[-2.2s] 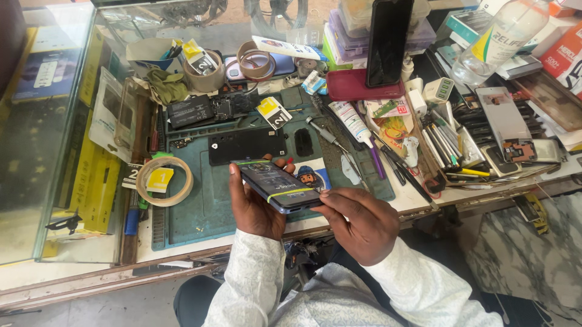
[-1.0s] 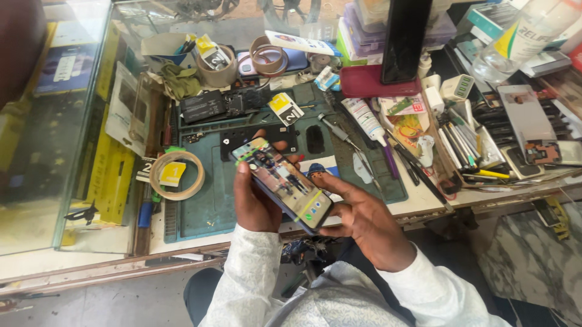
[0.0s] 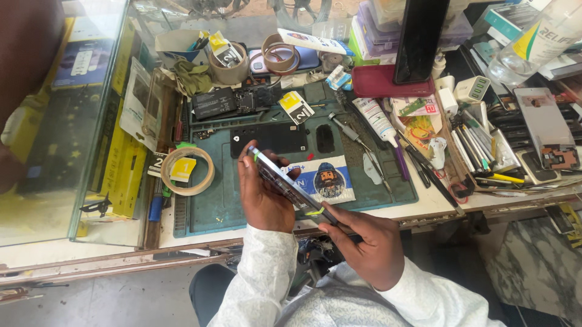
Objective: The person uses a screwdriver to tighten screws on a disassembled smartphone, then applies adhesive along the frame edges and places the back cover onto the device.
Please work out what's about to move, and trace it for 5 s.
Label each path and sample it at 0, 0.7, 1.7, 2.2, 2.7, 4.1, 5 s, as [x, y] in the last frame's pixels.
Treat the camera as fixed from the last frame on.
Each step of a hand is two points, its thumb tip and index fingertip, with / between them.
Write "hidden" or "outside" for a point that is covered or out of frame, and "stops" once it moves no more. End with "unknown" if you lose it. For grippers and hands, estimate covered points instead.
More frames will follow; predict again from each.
blue-framed smartphone: [291, 188] [311, 183] [289, 190] [273, 207] [288, 212] [276, 217] [295, 228]
yellow rubber band: [315, 212] [332, 203] hidden hidden [297, 244] [263, 171] [321, 178]
green rubber band: [257, 156] [288, 173] [267, 156] [251, 176] [273, 172] [249, 179] [289, 190]
left hand: [243, 162]/[254, 143] [312, 180]/[284, 143] [266, 171]/[305, 157] [251, 191]/[271, 165] [273, 188]/[304, 194] [268, 200]/[290, 196] [303, 217]/[316, 212]
right hand: [326, 229]/[326, 201] [349, 215]/[346, 195] [333, 227]/[323, 203] [312, 238]/[307, 227] [313, 241]/[310, 232] [270, 181]/[268, 170] [308, 185]/[311, 174]

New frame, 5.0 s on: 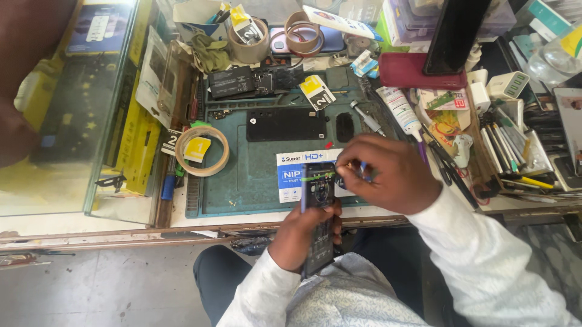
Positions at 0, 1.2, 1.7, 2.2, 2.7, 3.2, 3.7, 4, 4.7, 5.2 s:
blue-framed smartphone: [318, 216] [334, 240] [337, 242] [345, 237] [314, 225] [316, 191] [334, 179] [335, 176] [334, 172] [336, 171]
yellow rubber band: [350, 167] [381, 147] stops
green rubber band: [317, 177] [341, 199] [348, 210] [373, 190] [388, 148] [394, 155] stops
left hand: [328, 206]/[341, 202] [345, 242]/[356, 235] [348, 251]/[360, 235] [349, 259]/[358, 208] [313, 210]/[338, 209] [282, 150]/[330, 164] [294, 154]/[324, 157] [297, 156]/[319, 159] [306, 155]/[317, 159] [314, 155]/[298, 151]
right hand: [340, 174]/[345, 162] [356, 209]/[363, 198] [357, 219]/[368, 208] [376, 190]/[376, 193] [395, 153]/[397, 143] [354, 221]/[343, 196] [366, 207]/[366, 180] [368, 203]/[369, 177] [371, 195]/[372, 171] [380, 186]/[379, 166]

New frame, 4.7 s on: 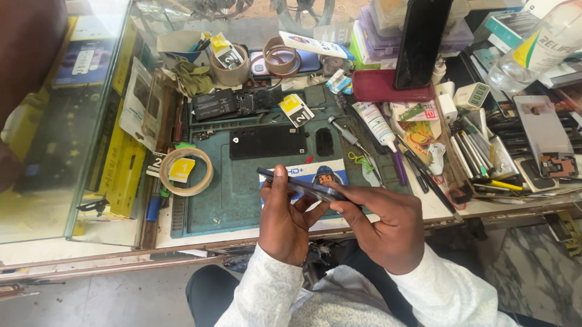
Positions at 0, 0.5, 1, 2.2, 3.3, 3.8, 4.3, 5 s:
blue-framed smartphone: [303, 185] [305, 184] [311, 176] [288, 188] [299, 197] [306, 187] [303, 187] [294, 186]
white adhesive tube: [375, 124] [375, 124] [375, 124] [375, 124] [375, 124] [375, 124] [376, 122] [376, 228]
small white tube cap: [393, 148] [393, 148] [393, 148] [393, 148] [393, 148] [393, 148] [398, 172] [407, 215]
left hand: [276, 171]/[289, 173] [283, 171]/[272, 167] [294, 194]/[253, 125] [263, 178]/[255, 151] [299, 238]/[256, 143] [303, 211]/[300, 164] [304, 216]/[294, 157] [381, 247]/[379, 206]
right hand: [336, 204]/[335, 181] [345, 195]/[343, 176] [366, 184]/[347, 169] [337, 223]/[327, 205] [335, 235]/[328, 158] [328, 210]/[307, 145] [390, 142]/[398, 136] [396, 214]/[406, 208]

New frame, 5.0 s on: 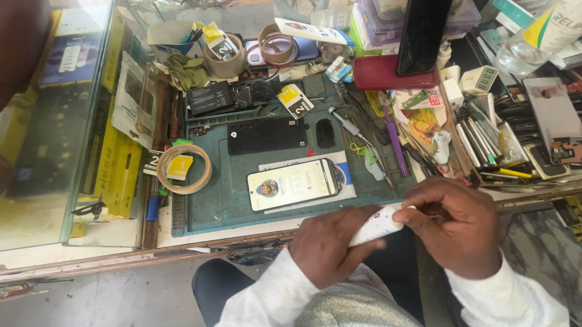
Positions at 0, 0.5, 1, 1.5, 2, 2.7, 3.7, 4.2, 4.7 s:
blue-framed smartphone: [293, 184] [293, 184] [293, 184] [292, 184] [287, 186] [274, 189] [322, 174] [311, 178] [314, 182]
white adhesive tube: [376, 225] [339, 242] [336, 232] [307, 243] [302, 241] [295, 247] [410, 168] [385, 184] [376, 200]
small white tube cap: [409, 211] [371, 221] [371, 172] hidden hidden hidden [374, 180] stops
left hand: [382, 245]/[380, 203] [348, 265]/[344, 243] [347, 252]/[334, 231] [319, 255]/[307, 243] [313, 254]/[304, 239] [304, 261]/[296, 244] [327, 201]/[320, 151] [321, 209]/[314, 153] [323, 209]/[317, 160]
right hand: [398, 211]/[408, 205] [376, 225]/[370, 215] [364, 183]/[369, 169] [324, 203]/[330, 171] [318, 206]/[320, 170] [293, 209]/[264, 158] [430, 179]/[420, 165] [401, 194]/[396, 169] [386, 210]/[388, 186]

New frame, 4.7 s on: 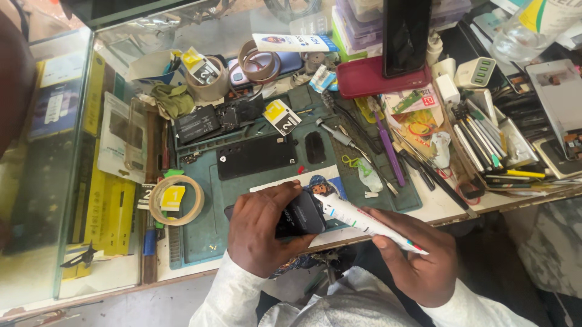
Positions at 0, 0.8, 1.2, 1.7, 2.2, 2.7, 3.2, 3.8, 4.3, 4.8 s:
white adhesive tube: [366, 223] [363, 222] [361, 223] [361, 225] [362, 229] [364, 234] [367, 239] [369, 245] [384, 241] [366, 226]
right hand: [376, 237]/[376, 209] [373, 236]/[373, 208] [372, 237]/[373, 211] [374, 238]/[374, 213] [375, 242]/[374, 216] [375, 247]/[373, 220] [378, 251]/[375, 225] [382, 257]/[377, 231] [392, 255]/[391, 227] [378, 240]/[379, 214]

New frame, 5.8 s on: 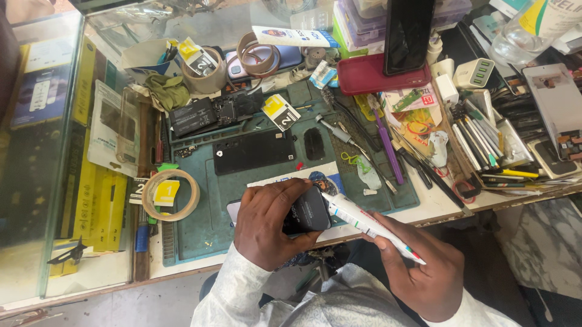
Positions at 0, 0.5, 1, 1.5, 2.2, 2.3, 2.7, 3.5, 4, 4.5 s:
blue-framed smartphone: [296, 212] [293, 206] [300, 194] [278, 202] stops
white adhesive tube: [370, 225] [381, 239] [404, 224] [277, 250] [302, 272] [303, 273] [305, 275] stops
small white tube cap: [370, 192] [370, 192] [370, 192] [372, 194] [348, 247] [348, 247] [346, 249] [349, 251] [349, 257] [351, 249]
left hand: [317, 232]/[306, 183] [315, 229]/[304, 179] [322, 223]/[306, 164] [299, 248]/[298, 238] [315, 279]/[303, 259] [314, 280]/[303, 258] [316, 284]/[306, 261] [316, 284]/[308, 262] [320, 283]/[308, 260] [324, 286]/[314, 266]
right hand: [380, 238]/[381, 212] [393, 252]/[392, 226] [423, 235]/[410, 211] [368, 210]/[365, 191] [337, 265]/[328, 250] [336, 266]/[328, 251] [334, 269]/[326, 254] [337, 271]/[329, 255] [338, 274]/[328, 261] [338, 268]/[330, 255]

